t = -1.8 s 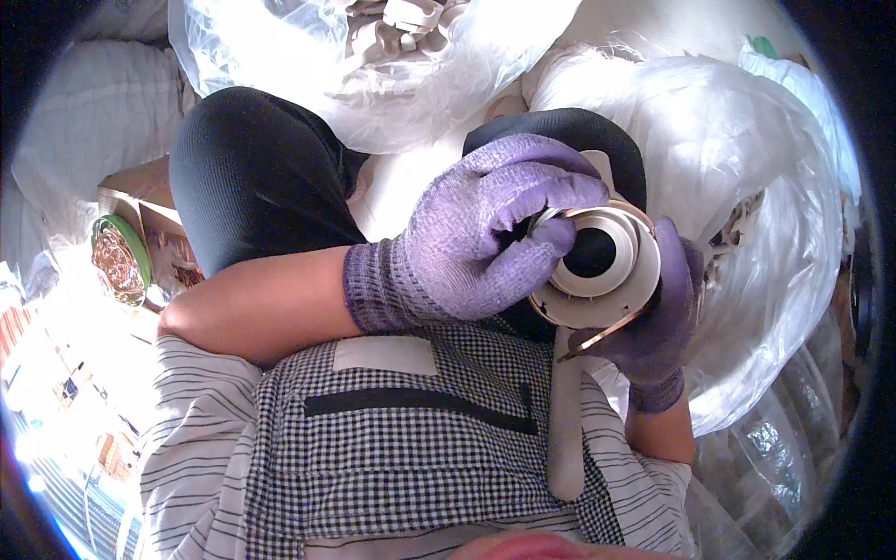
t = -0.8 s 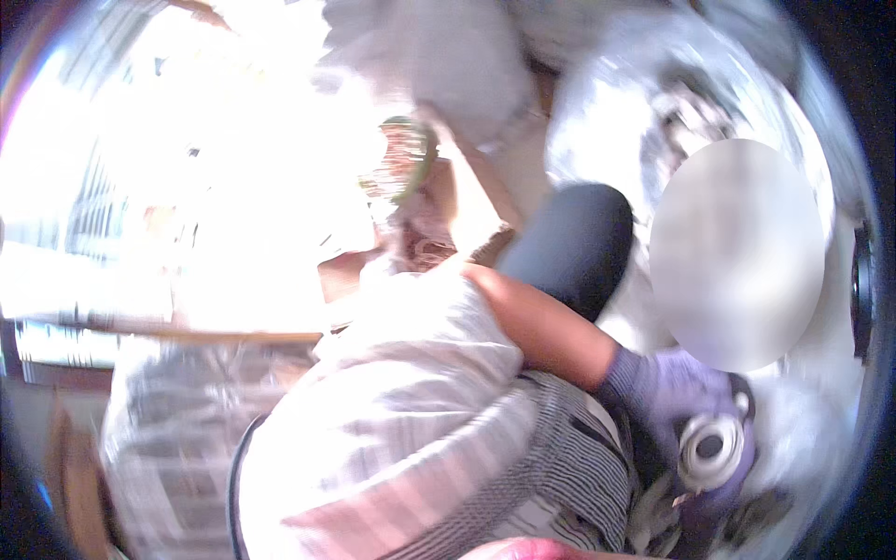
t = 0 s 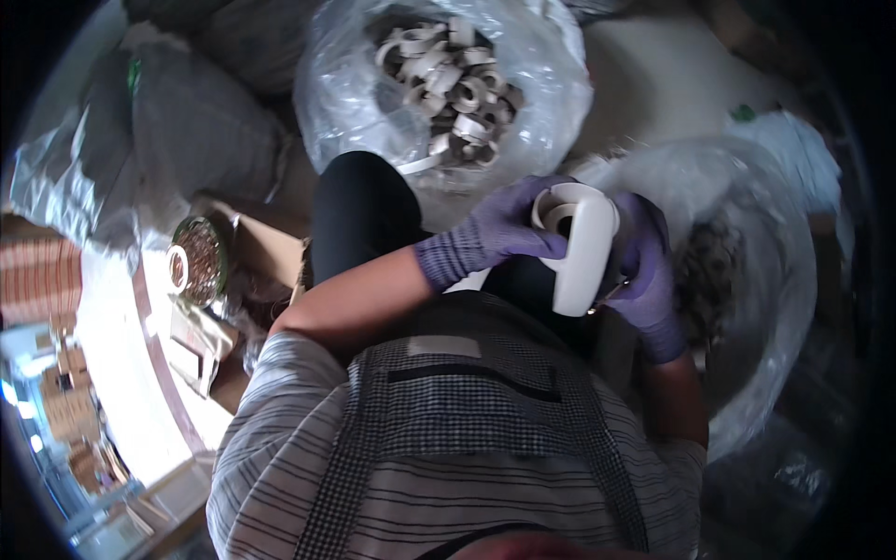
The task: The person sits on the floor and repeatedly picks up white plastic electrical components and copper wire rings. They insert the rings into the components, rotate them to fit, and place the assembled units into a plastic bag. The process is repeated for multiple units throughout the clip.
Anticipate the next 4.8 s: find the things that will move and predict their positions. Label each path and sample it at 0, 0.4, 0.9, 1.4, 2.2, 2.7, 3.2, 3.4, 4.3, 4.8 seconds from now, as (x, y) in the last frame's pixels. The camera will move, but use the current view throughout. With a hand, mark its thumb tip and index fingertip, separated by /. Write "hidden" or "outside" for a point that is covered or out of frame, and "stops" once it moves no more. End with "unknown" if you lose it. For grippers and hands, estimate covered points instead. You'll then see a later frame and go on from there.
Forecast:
white plastic component with curved handle: (574, 231) (576, 270) (613, 298) (611, 309) (630, 310) (523, 175) (395, 16) hidden hidden hidden
white plastic component with curved handle: hidden hidden hidden hidden hidden hidden hidden hidden (679, 288) (601, 269)
copper ring: hidden hidden (623, 274) (622, 292) (636, 293) hidden hidden hidden hidden hidden
copper ring: (610, 293) (606, 318) (589, 338) (580, 351) (630, 377) (631, 352) (694, 354) hidden hidden hidden
left hand: (565, 254)/(580, 193) (547, 259)/(576, 250) (568, 311)/(587, 236) (565, 314)/(600, 279) (585, 331)/(589, 274) (484, 197)/(488, 172) (383, 32)/(397, 33) (444, 75)/(458, 75) (463, 140)/(476, 135) (580, 304)/(615, 208)
right hand: (576, 280)/(618, 199) (576, 302)/(615, 259) (603, 289)/(644, 264) (593, 297)/(648, 275) (594, 271)/(628, 236) (635, 283)/(631, 264) (687, 355)/(688, 349) (637, 336)/(639, 335) (663, 331)/(672, 328) (582, 371)/(586, 357)

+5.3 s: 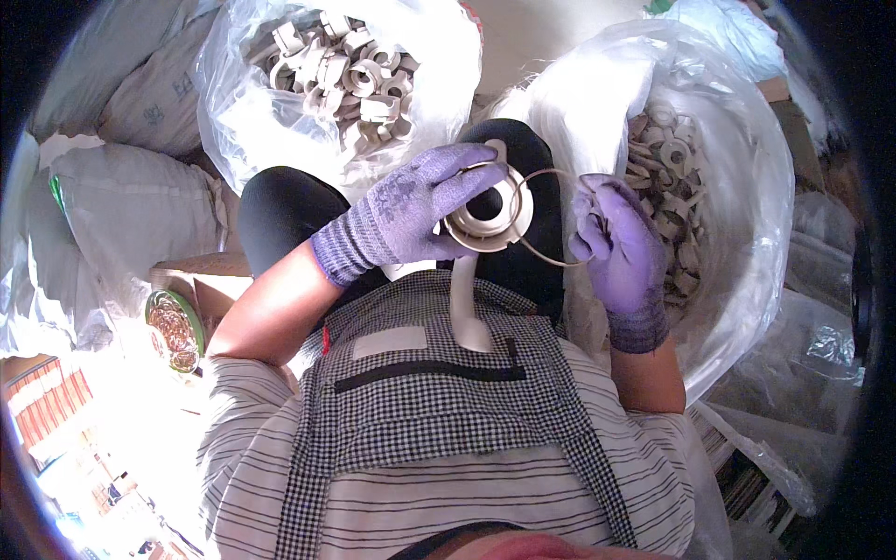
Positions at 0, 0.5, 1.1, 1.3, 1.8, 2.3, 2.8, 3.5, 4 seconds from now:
white plastic component with curved handle: (486, 213) (507, 198) (533, 200) (529, 196) (525, 185) (526, 186) (526, 186) (525, 198) (526, 210)
copper ring: (554, 217) (544, 188) (556, 179) (556, 175) (542, 166) (536, 160) (545, 151) (531, 194) (531, 203)
left hand: (473, 247)/(508, 165) (494, 273)/(513, 128) (541, 243)/(557, 137) (526, 268)/(540, 140) (486, 158)/(510, 171) (468, 149)/(505, 163) (487, 155)/(507, 137) (508, 163)/(521, 138) (507, 176)/(517, 154)
right hand: (600, 199)/(581, 183) (602, 169)/(580, 147) (618, 166)/(597, 137) (626, 163)/(605, 137) (598, 167)/(588, 135) (606, 171)/(606, 132) (573, 182)/(558, 159) (556, 187)/(569, 159) (561, 188)/(562, 164)

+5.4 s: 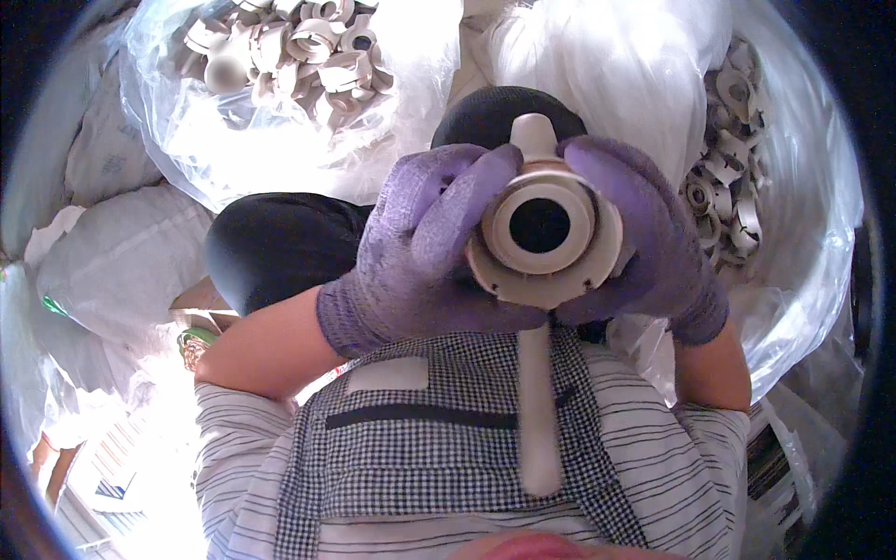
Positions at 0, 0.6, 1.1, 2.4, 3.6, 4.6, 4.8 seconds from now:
white plastic component with curved handle: (543, 244) (574, 235) (545, 217) (449, 198) (517, 261) (311, 1) (334, 5)
copper ring: (546, 217) (572, 207) (540, 202) (468, 219) (537, 378) hidden hidden
clear plastic bag of assembled components: (291, 70) (291, 70) (291, 70) (291, 70) (291, 70) (291, 70) (308, 53)
left hand: (523, 306)/(526, 157) (537, 297)/(549, 149) (510, 278)/(501, 133) (457, 311)/(412, 130) (489, 427)/(487, 337) (185, 206)/(187, 183) (252, 153)/(232, 177)
right hand: (560, 304)/(567, 156) (579, 303)/(595, 151) (558, 277)/(556, 121) (527, 234)/(514, 129) (557, 321)/(531, 263) (308, 50)/(309, 16) (409, 101)/(402, 75)

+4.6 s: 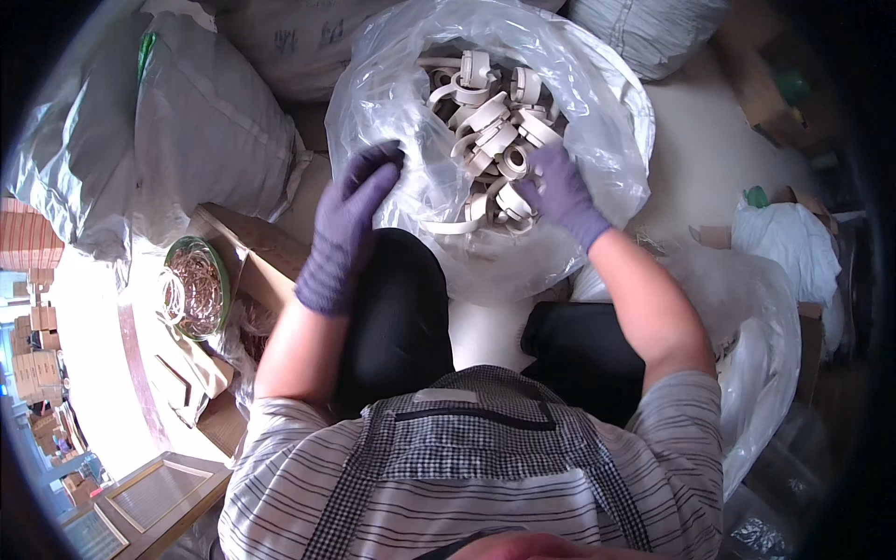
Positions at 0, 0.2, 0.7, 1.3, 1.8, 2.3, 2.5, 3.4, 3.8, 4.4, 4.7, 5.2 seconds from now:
white plastic component with curved handle: (538, 130) (545, 148) hidden hidden hidden hidden hidden hidden hidden hidden hidden hidden
bunch of copper rings: hidden hidden hidden hidden hidden hidden hidden hidden hidden (292, 366) (285, 354) (301, 326)
clear plastic bag of assembled components: (487, 146) (491, 154) (518, 159) (503, 152) (483, 131) (495, 129) stops
left hand: (405, 180)/(406, 161) (399, 177)/(353, 172) (405, 118)/(411, 106) (384, 177)/(390, 172) (409, 149)/(380, 154) (292, 347)/(291, 350) (283, 366)/(282, 361) (261, 324)/(252, 325) (281, 334)/(266, 328) (285, 363)/(278, 358) (281, 358)/(273, 349) (295, 340)/(281, 331)
right hand: (528, 171)/(544, 149) (531, 252)/(536, 230) (630, 147)/(648, 145) (495, 166)/(471, 150) (535, 192)/(518, 168) (601, 285)/(591, 254) (600, 286)/(593, 259) (600, 296)/(600, 271) (601, 296)/(599, 271) (599, 280)/(595, 252) (597, 275)/(594, 249) (509, 332)/(528, 272)

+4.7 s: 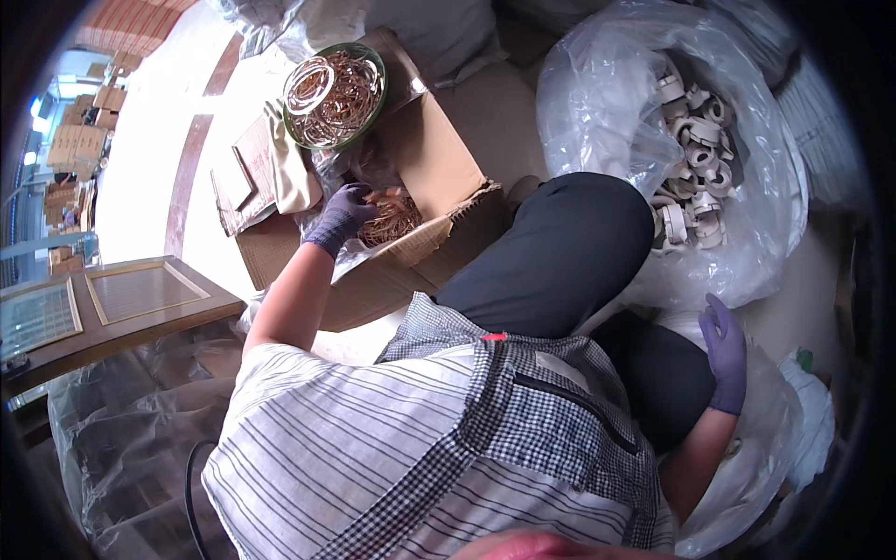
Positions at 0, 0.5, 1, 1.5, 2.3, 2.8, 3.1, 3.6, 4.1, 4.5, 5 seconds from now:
bunch of copper rings: (382, 210) (480, 185) (678, 446) (679, 480) (624, 406) (593, 400) (607, 397) (607, 394) (601, 498) (631, 443) (625, 470)
large clear plastic bag of white components: (742, 441) (742, 441) (742, 441) (742, 441) (669, 466) (638, 497) (654, 467) (632, 475) (645, 484) (650, 460) (677, 494)
left hand: (377, 212)/(373, 199) (462, 194)/(454, 176) (643, 478)/(702, 410) (631, 315)/(661, 294) (746, 401)/(764, 364) (698, 465)/(705, 461) (739, 381)/(734, 387) (736, 382)/(730, 387) (739, 384)/(740, 379) (766, 351)/(776, 333) (636, 405)/(650, 381)
right hand: (704, 323)/(710, 301) (668, 315)/(723, 278) (700, 419)/(723, 413) (690, 476)/(698, 472) (650, 395)/(649, 385) (622, 392)/(621, 382) (629, 399)/(628, 387) (629, 403)/(629, 390) (609, 519)/(612, 514) (639, 459)/(644, 462) (640, 478)/(646, 472)

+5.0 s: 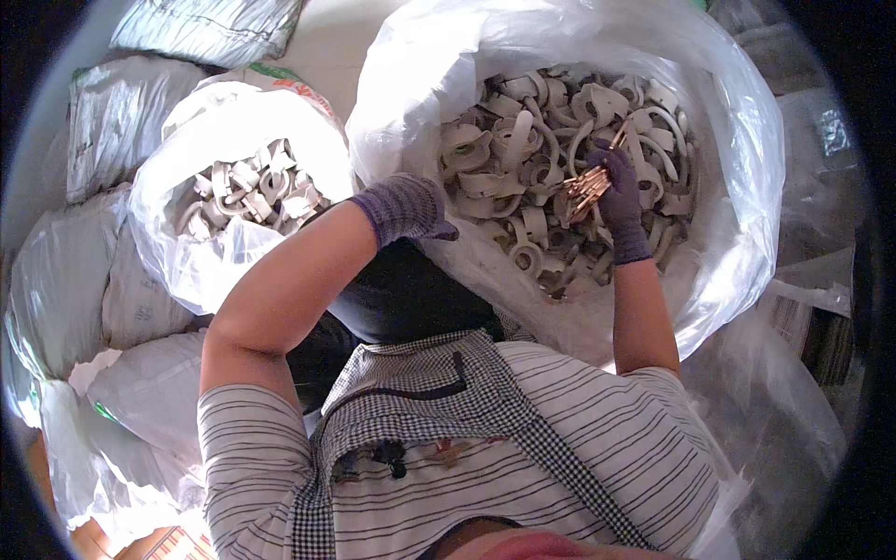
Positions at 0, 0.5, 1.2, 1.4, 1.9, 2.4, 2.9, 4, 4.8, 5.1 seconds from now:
white plastic component with curved handle: hidden hidden (347, 242) (334, 262) (358, 283) (334, 287) (325, 290) stops
bunch of copper rings: (588, 186) (471, 140) (487, 367) (464, 395) (441, 284) (417, 281) (454, 253) (431, 269) (458, 290) (446, 286)
copper ring: hidden hidden (419, 250) (375, 296) (335, 245) (328, 255) (327, 288) (310, 252) (336, 262) (331, 262)
left hand: (445, 249)/(428, 222) (439, 298)/(444, 265) (394, 278)/(303, 217) (381, 278)/(300, 229) (387, 330)/(298, 251) (294, 282)/(297, 252) (323, 347)/(311, 342) (296, 308)/(299, 290) (311, 303)/(322, 281) (313, 308)/(316, 273)
right hand: (598, 161)/(592, 149) (486, 101)/(468, 103) (429, 327)/(422, 322) (412, 350)/(409, 341) (378, 234)/(410, 282) (379, 232)/(361, 277) (402, 204)/(350, 179) (384, 214)/(359, 239) (408, 226)/(394, 193) (397, 218)/(390, 221)

